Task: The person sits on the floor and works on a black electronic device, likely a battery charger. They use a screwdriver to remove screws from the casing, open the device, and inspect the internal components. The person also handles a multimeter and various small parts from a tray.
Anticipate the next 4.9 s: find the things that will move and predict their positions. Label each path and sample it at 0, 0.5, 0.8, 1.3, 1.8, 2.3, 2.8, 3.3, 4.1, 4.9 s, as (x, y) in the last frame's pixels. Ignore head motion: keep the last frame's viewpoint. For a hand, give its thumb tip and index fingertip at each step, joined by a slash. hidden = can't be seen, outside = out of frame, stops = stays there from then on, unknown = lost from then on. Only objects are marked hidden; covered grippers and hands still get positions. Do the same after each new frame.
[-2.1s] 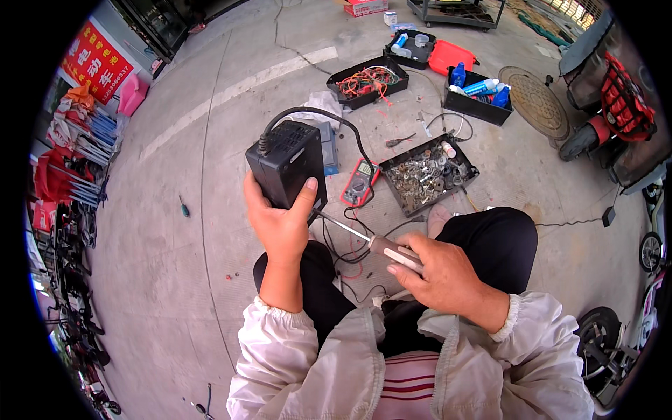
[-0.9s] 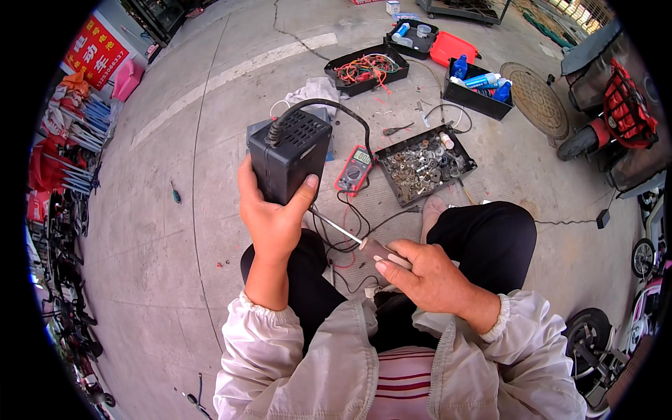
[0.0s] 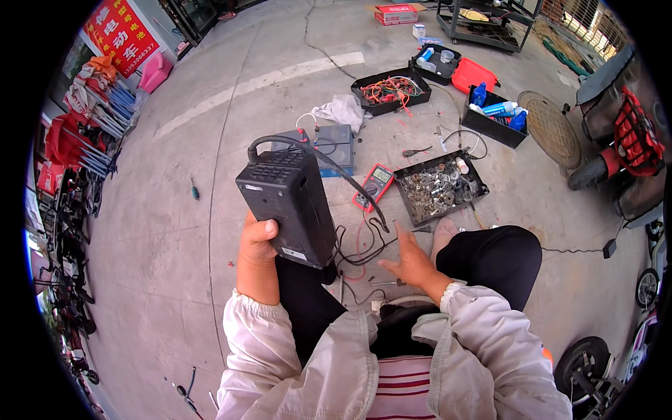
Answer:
black battery charger with cords: (288, 206) (207, 203) (198, 208) (240, 163) (405, 210) (451, 185) (406, 221) (272, 126) (190, 149) (271, 269)
left hand: (268, 226)/(286, 185) (183, 220)/(195, 188) (177, 223)/(184, 194) (217, 188)/(229, 155) (366, 221)/(422, 220) (372, 277)/(367, 260) (405, 236)/(400, 211) (228, 130)/(281, 120) (160, 164)/(199, 139) (210, 288)/(245, 214)
right hand: (383, 260)/(394, 231) (419, 232)/(423, 228) (431, 217)/(431, 226) (410, 273)/(409, 265) (437, 193)/(393, 193) (462, 196)/(447, 175) (432, 234)/(415, 204) (402, 296)/(408, 290) (474, 255)/(473, 249) (454, 195)/(437, 192)

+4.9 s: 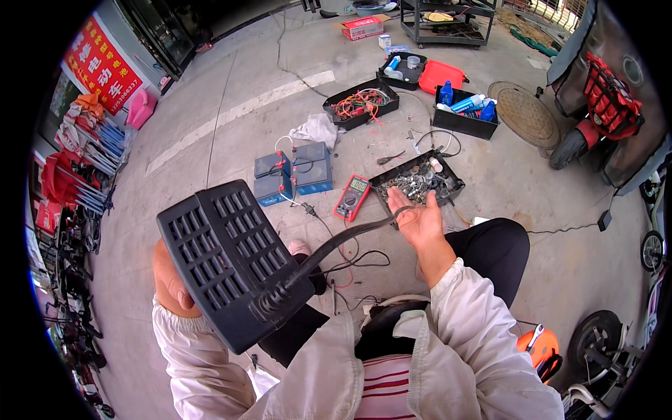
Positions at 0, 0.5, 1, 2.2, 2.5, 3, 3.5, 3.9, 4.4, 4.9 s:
black battery charger with cords: (236, 262) (202, 240) (240, 199) (346, 192) (355, 197) (355, 185) (354, 186) (353, 184) (359, 187) (364, 182)
left hand: (189, 278)/(214, 221) (176, 264)/(215, 218) (222, 194)/(241, 201) (349, 185)/(340, 199) (350, 183)/(345, 202) (348, 172)/(351, 194) (345, 172)/(349, 197) (346, 173)/(354, 193) (345, 168)/(363, 181) (353, 169)/(366, 177)
right hand: (418, 191)/(401, 191) (564, 145)/(551, 135) (589, 189)/(587, 197) (488, 237)/(494, 239) (492, 237)/(496, 235) (492, 235)/(493, 236) (491, 234)/(493, 236) (491, 233)/(493, 235) (474, 202)/(482, 197) (397, 198)/(406, 200)

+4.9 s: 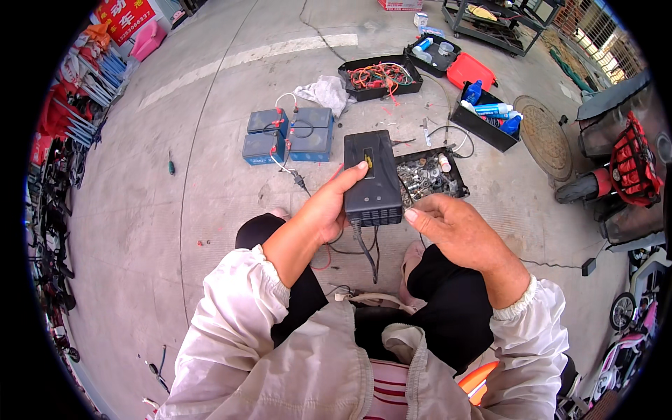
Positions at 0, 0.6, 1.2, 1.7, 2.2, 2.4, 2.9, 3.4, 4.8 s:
black battery charger with cords: (372, 178) (372, 162) (389, 174) (359, 178) (361, 182) (366, 181) (365, 183) (363, 186) (362, 190)
left hand: (364, 162)/(375, 171) (354, 168)/(381, 168) (383, 181)/(373, 160) (356, 193)/(341, 153) (336, 190)/(352, 160) (339, 181)/(356, 163) (330, 154)/(376, 176) (332, 161)/(370, 198) (332, 160)/(366, 195)
right hand: (409, 215)/(416, 214) (423, 168)/(404, 170) (415, 177)/(394, 188) (379, 192)/(364, 202) (384, 214)/(385, 186) (389, 206)/(388, 190) (410, 174)/(394, 206) (410, 172)/(396, 199) (402, 176)/(386, 205)

